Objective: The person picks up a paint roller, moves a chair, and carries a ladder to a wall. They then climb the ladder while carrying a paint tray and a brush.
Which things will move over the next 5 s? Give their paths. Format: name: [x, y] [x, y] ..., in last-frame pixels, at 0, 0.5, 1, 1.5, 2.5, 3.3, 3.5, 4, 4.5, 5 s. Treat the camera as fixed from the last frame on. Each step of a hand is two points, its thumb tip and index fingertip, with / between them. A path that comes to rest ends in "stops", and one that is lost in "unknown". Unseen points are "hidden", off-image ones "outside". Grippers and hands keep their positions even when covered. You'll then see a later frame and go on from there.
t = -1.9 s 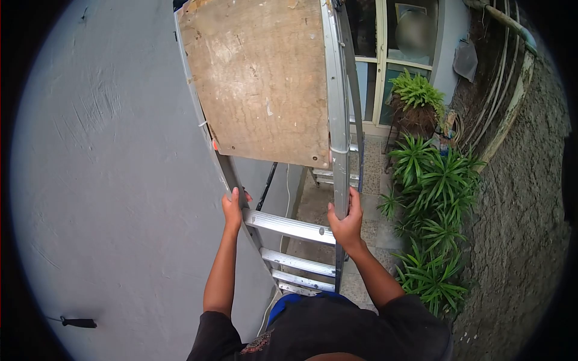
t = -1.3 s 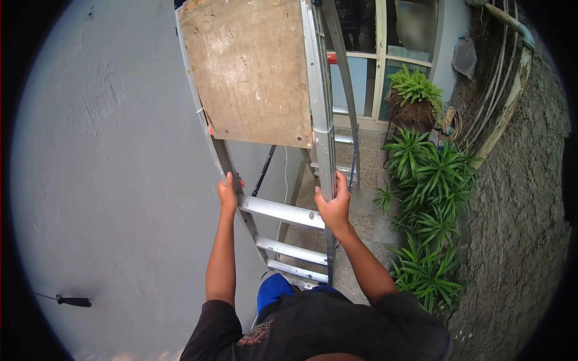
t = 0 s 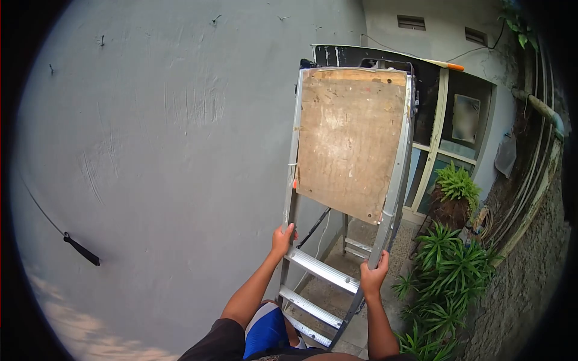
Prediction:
aluminum folding ladder with plywood panel: [341, 194] [348, 179] [371, 183] [391, 205] [383, 214] [386, 224] [388, 218] [384, 223] [368, 218] [357, 211]
left hand: [292, 223]/[295, 230] [293, 226]/[294, 232] [295, 228]/[294, 230] [295, 234]/[293, 230] [295, 236]/[294, 231] [295, 235]/[293, 230] [294, 234]/[293, 228] [295, 235]/[295, 229] [295, 231]/[294, 226] [283, 150]/[293, 153]
right hand: [366, 261]/[375, 252] [367, 262]/[375, 254] [370, 267]/[382, 257] [371, 279]/[383, 271] [368, 273]/[373, 268] [370, 277]/[376, 270] [368, 269]/[374, 264] [368, 271]/[368, 269] [366, 265]/[368, 261] [364, 260]/[371, 260]

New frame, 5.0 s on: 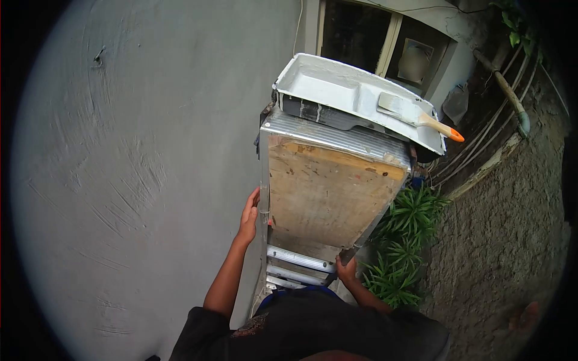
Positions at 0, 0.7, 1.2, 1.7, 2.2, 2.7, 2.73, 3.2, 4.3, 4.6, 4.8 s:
left hand: [254, 206]/[257, 189] [264, 185]/[268, 177] [264, 186]/[270, 180] [261, 185]/[270, 185] [262, 185]/[269, 183] [263, 186]/[269, 183] [263, 185]/[269, 183] [264, 186]/[271, 183] [251, 177]/[271, 183] [264, 177]/[275, 185] [272, 180]/[281, 190]
right hand: [337, 257]/[342, 255] [356, 253]/[360, 245] [384, 211]/[382, 191] [377, 212]/[369, 200] [376, 211]/[369, 202] [377, 210]/[371, 198] [377, 210]/[371, 198] [376, 210]/[368, 197] [386, 230]/[381, 214] [383, 225]/[378, 213] [375, 214]/[370, 204]

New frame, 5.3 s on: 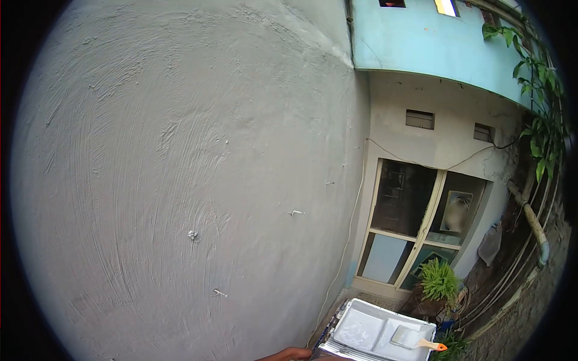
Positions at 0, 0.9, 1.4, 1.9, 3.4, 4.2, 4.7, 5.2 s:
right hand: [375, 346]/[380, 336] outside/[376, 354] unknown

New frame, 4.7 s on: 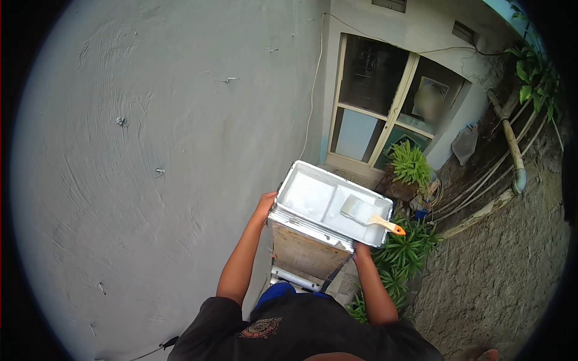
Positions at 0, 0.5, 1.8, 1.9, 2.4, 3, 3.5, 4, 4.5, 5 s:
right hand: [359, 229]/[356, 225] [358, 228]/[354, 225] [362, 228]/[358, 225] [360, 229]/[357, 226] [361, 231]/[358, 231] [363, 237]/[358, 235] [368, 244]/[364, 242] [371, 248]/[368, 245] [372, 249]/[370, 244] [376, 242]/[374, 236]

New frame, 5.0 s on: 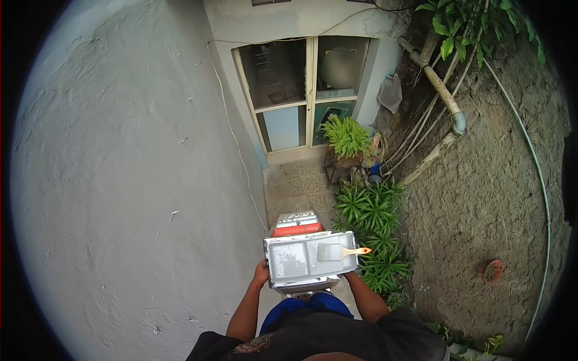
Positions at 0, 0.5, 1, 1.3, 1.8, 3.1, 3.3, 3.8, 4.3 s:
right hand: [352, 254]/[349, 248] [354, 254]/[351, 249] [355, 254]/[353, 249] [354, 254]/[351, 250] [352, 257]/[349, 254] [342, 255]/[338, 255] [340, 256]/[336, 256] [342, 250]/[338, 250] [358, 253]/[355, 250]

